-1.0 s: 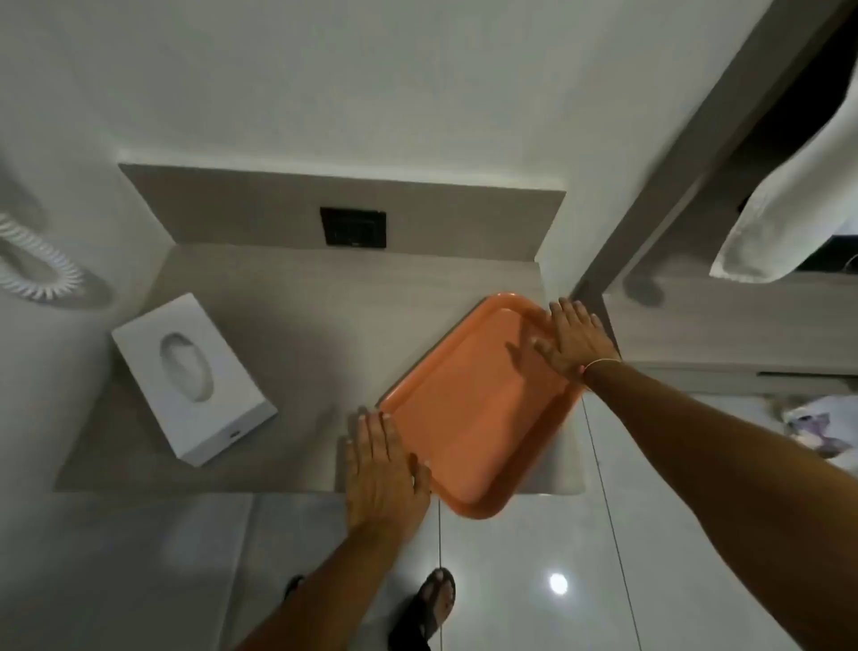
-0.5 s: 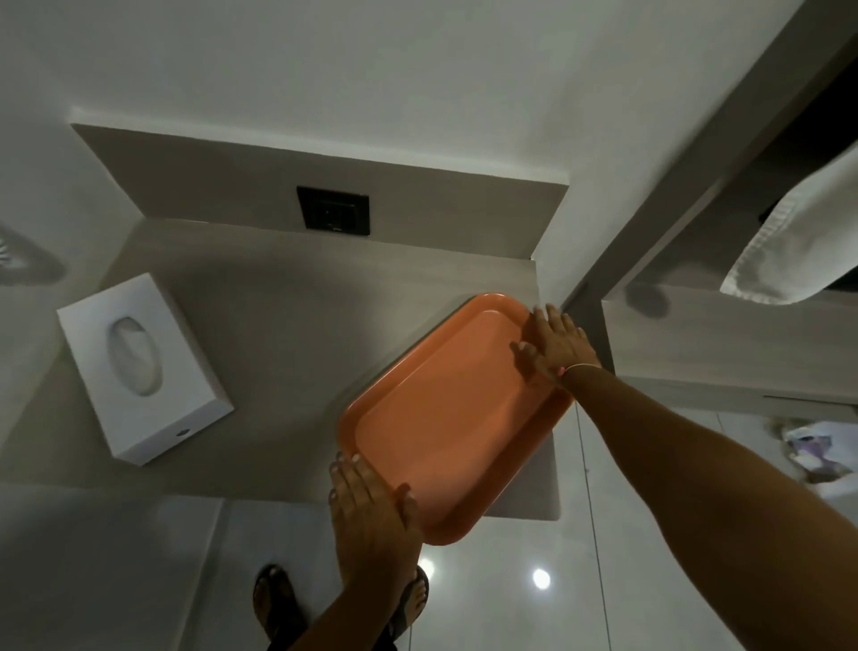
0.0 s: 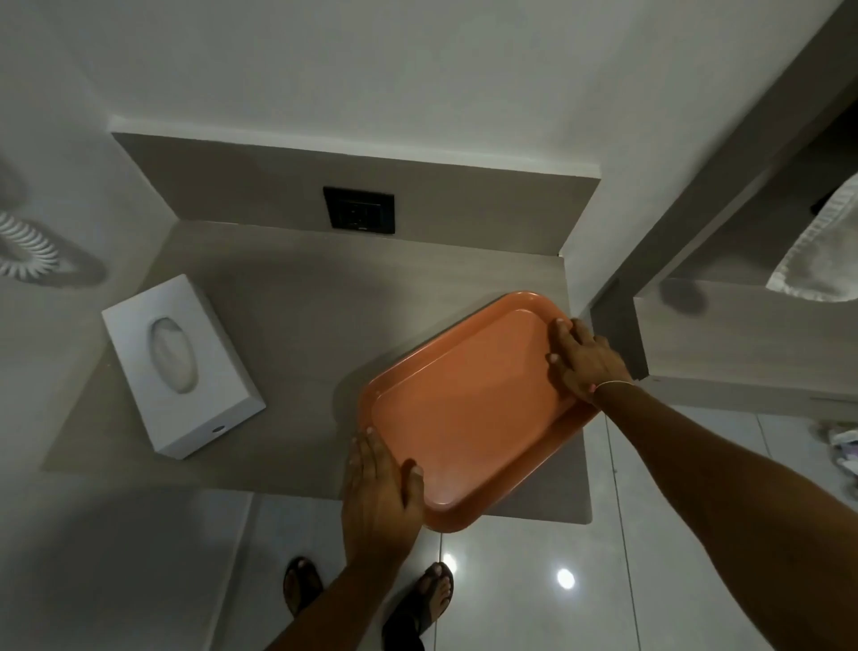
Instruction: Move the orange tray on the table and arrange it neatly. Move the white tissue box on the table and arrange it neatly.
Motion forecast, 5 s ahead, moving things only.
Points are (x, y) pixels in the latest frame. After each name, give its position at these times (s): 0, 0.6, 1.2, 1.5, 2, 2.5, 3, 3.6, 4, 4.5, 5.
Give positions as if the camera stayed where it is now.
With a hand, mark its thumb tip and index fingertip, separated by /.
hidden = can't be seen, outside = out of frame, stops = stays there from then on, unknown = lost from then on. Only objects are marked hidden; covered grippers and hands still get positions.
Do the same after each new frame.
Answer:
orange tray: (477, 408) (412, 328) (370, 308) (364, 299) (376, 296) (382, 288) stops
white tissue box: (178, 362) (178, 362) (178, 362) (178, 362) (178, 362) (178, 362) (179, 359) (192, 346) (194, 295) (177, 280) (177, 275)
left hand: (415, 466)/(368, 433) (303, 307)/(296, 308) (275, 286)/(272, 290) (310, 311)/(289, 264) (349, 381)/(336, 335) (350, 369)/(341, 325) (164, 389)/(113, 360) (158, 363)/(129, 329) (155, 305)/(147, 269) (126, 336)/(102, 313) (158, 414)/(138, 387)
right hand: (550, 359)/(559, 323) (493, 321)/(507, 313) (447, 310)/(462, 295) (416, 324)/(440, 287) (408, 380)/(426, 340) (414, 372)/(428, 330) (216, 366)/(215, 315) (201, 361)/(213, 325) (179, 313)/(207, 284) (184, 349)/(185, 310) (194, 366)/(178, 330)

